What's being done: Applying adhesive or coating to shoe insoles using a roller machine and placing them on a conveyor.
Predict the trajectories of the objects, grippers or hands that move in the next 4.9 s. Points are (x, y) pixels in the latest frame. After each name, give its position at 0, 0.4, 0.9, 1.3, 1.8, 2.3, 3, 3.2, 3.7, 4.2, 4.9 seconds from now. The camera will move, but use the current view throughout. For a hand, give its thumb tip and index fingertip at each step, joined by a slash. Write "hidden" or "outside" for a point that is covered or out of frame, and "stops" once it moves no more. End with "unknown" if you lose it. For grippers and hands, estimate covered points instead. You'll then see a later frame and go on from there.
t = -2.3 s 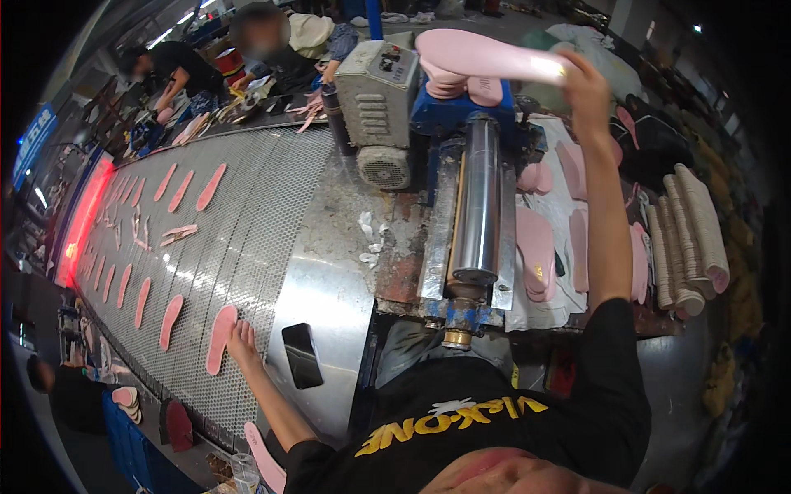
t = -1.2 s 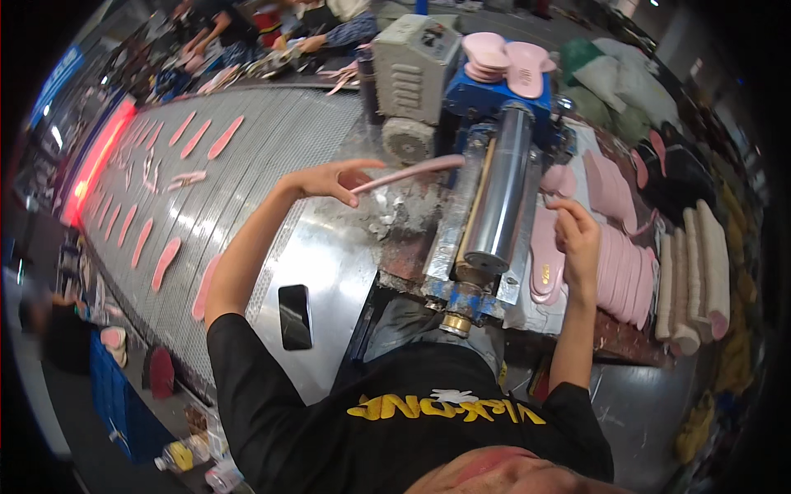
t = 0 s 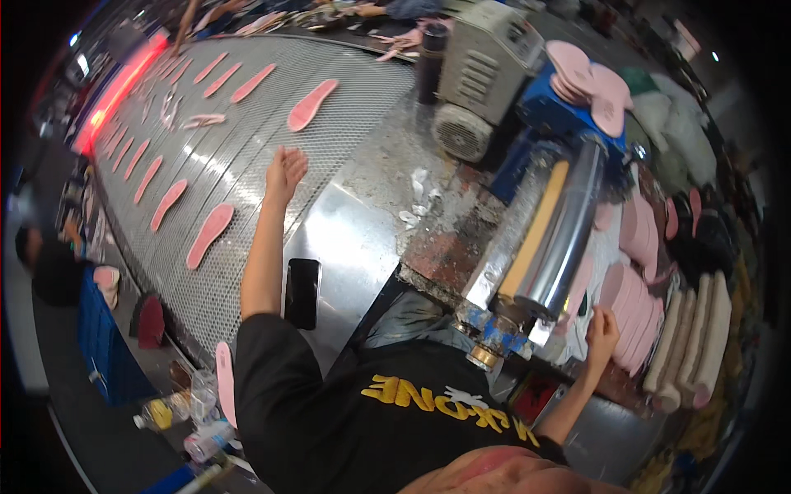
pink insole: (577, 290) (576, 282) (594, 294) (613, 267) (549, 214) (424, 182) (244, 258) (240, 265) (222, 250) stops
pink insole: hidden hidden hidden hidden hidden hidden hidden (589, 75) (577, 60) (641, 235) (485, 184)
left hand: (279, 149)/(294, 153) (357, 212)/(352, 221) (364, 220)/(355, 219) (504, 214)/(524, 179) (477, 193)/(526, 156) (411, 206)/(420, 169) (243, 255)/(253, 247) (237, 266)/(251, 257) (280, 256)/(285, 246) (433, 211)/(441, 192) (452, 179)/(505, 141)
right hand: (598, 310)/(594, 308) (564, 312)/(583, 313) (605, 325)/(610, 316) (652, 275)/(649, 263) (577, 262)/(567, 253) (592, 288)/(584, 280) (614, 271)/(607, 263) (654, 205)/(654, 186) (570, 69)/(589, 61) (684, 243)/(676, 230) (584, 263)/(569, 257)

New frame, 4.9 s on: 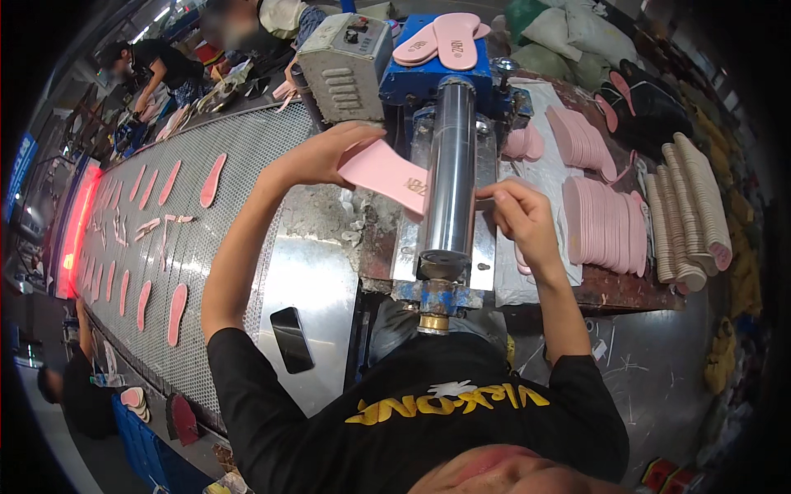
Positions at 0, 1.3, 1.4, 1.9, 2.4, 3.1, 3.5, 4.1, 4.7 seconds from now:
pink insole: (388, 175) (241, 186) stops
pink insole: hidden (395, 164) (395, 164) (388, 158) (290, 179) (584, 162) (487, 178) (376, 163) (274, 198)
left hand: (356, 187)/(382, 131) (269, 207)/(276, 208) (319, 199)/(320, 198) (387, 172)/(382, 175) (292, 280)/(304, 276) (372, 195)/(376, 180) (419, 205)/(436, 141) (332, 198)/(348, 150) (242, 228)/(287, 212)
right hand: (498, 194)/(483, 197) (562, 243)/(551, 247) (560, 244)/(550, 247) (571, 254)/(562, 258) (570, 313)/(545, 272) (605, 190)/(603, 175) (536, 198)/(538, 173) (537, 215)/(531, 207) (555, 218)/(548, 218)

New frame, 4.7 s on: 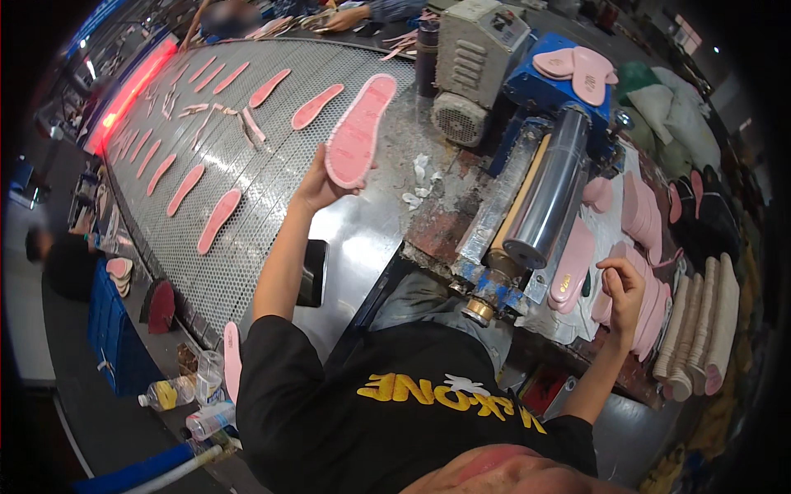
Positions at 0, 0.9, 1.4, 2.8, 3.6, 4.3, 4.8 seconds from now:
pink insole: (360, 130) (363, 130) (357, 130) (360, 112) stops
pink insole: (572, 263) (572, 263) (580, 255) (542, 176) (341, 175) (239, 230) (239, 230)
left hand: (314, 144)/(363, 148) (339, 143)/(345, 145) (343, 144)/(341, 141) (468, 164)/(504, 128) (336, 181)/(349, 175) (278, 221)/(287, 219) (380, 228)/(379, 229)
right hand: (609, 269)/(601, 266) (594, 310)/(590, 310) (556, 292)/(578, 295) (576, 226)/(562, 220) (580, 266)/(570, 265) (641, 149)/(642, 135) (600, 69)/(618, 60)

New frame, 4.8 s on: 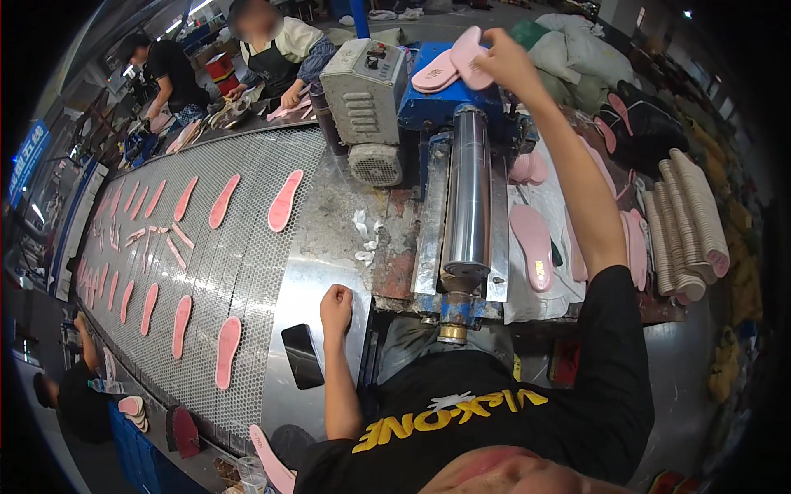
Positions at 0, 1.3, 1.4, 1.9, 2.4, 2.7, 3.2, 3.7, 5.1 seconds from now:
pink insole: (471, 58) (378, 215) (350, 230) (342, 250) stops
stack of pink insoles: (528, 168) (528, 168) (528, 168) (528, 168) (531, 158) (526, 155) (529, 141) (538, 335) (500, 367)
left hand: (348, 292)/(349, 294) (357, 260)/(370, 217) (330, 244)/(357, 249) (321, 281)/(330, 299) (361, 315)/(366, 339) (359, 324)/(362, 331) (366, 316)/(369, 333) (434, 334)/(439, 328) (477, 367)/(479, 355)
right hand: (476, 58)/(489, 39) (543, 228)/(529, 239) (549, 236)/(537, 246) (540, 225)/(539, 220) (506, 161)/(517, 146) (506, 161)/(519, 146) (539, 150)/(542, 144) (578, 350)/(559, 328) (559, 346)/(526, 343)

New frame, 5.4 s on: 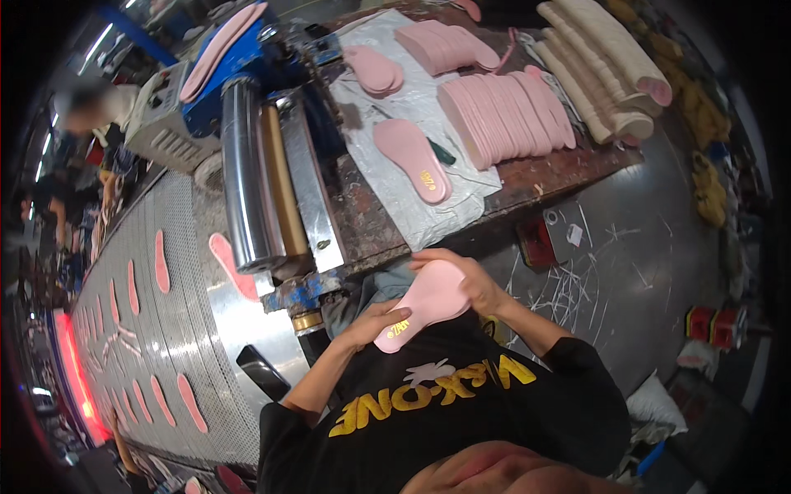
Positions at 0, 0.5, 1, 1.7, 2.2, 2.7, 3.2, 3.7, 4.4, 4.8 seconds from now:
stack of pink insoles: (424, 303) (426, 273) (498, 209) (221, 31) (209, 39) stops
pink insole: hidden hidden hidden (200, 12) (189, 25) outside (281, 159) (183, 239) (178, 328) (163, 263)
left hand: (407, 313)/(415, 305) (396, 296)/(407, 280) (454, 310)/(430, 238) (350, 317)/(352, 312) (356, 317)/(354, 309) (261, 312)/(258, 304) (237, 214)/(230, 151) (196, 294)/(196, 256) (176, 348)/(187, 331) (185, 302)/(185, 301)
right hand: (471, 282)/(424, 258) (513, 256)/(525, 217) (494, 256)/(487, 214) (212, 15)/(232, 14) (188, 37)/(214, 23) outside (338, 115)/(333, 118) (356, 154)/(344, 161) (429, 176)/(424, 183) (433, 190)/(428, 195)

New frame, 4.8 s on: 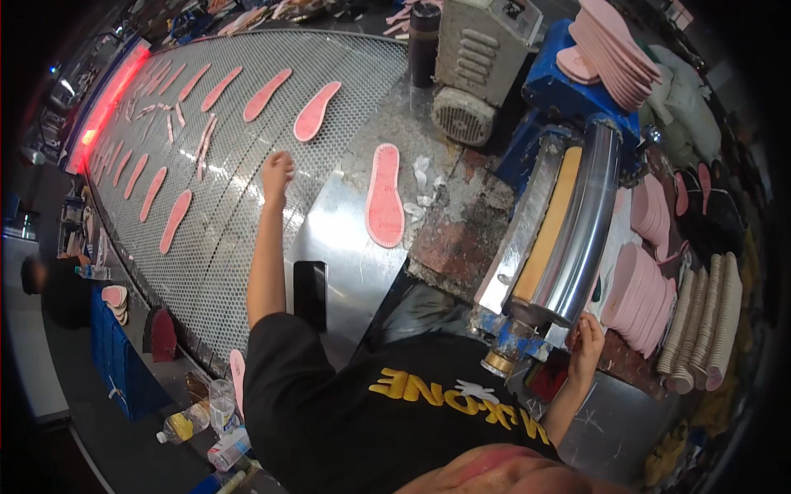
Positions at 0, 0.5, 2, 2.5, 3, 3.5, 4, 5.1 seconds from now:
stack of pink insoles: (624, 288) (624, 288) (590, 322) (536, 377) (539, 403) (556, 386) (595, 373) (573, 267)
left hand: (288, 157)/(286, 155) (370, 237)/(352, 226) (499, 337)/(499, 327) (566, 357)/(568, 344) (550, 435)/(570, 395) (526, 389)/(566, 359) (557, 357)/(590, 316) (464, 361)/(469, 349)
right hand: (585, 317)/(576, 313) (609, 307)/(609, 304) (593, 363)/(589, 335) (534, 400)/(518, 365) (521, 409)/(524, 375) (549, 411)/(587, 384) (606, 428)/(620, 394) (571, 283)/(591, 280)

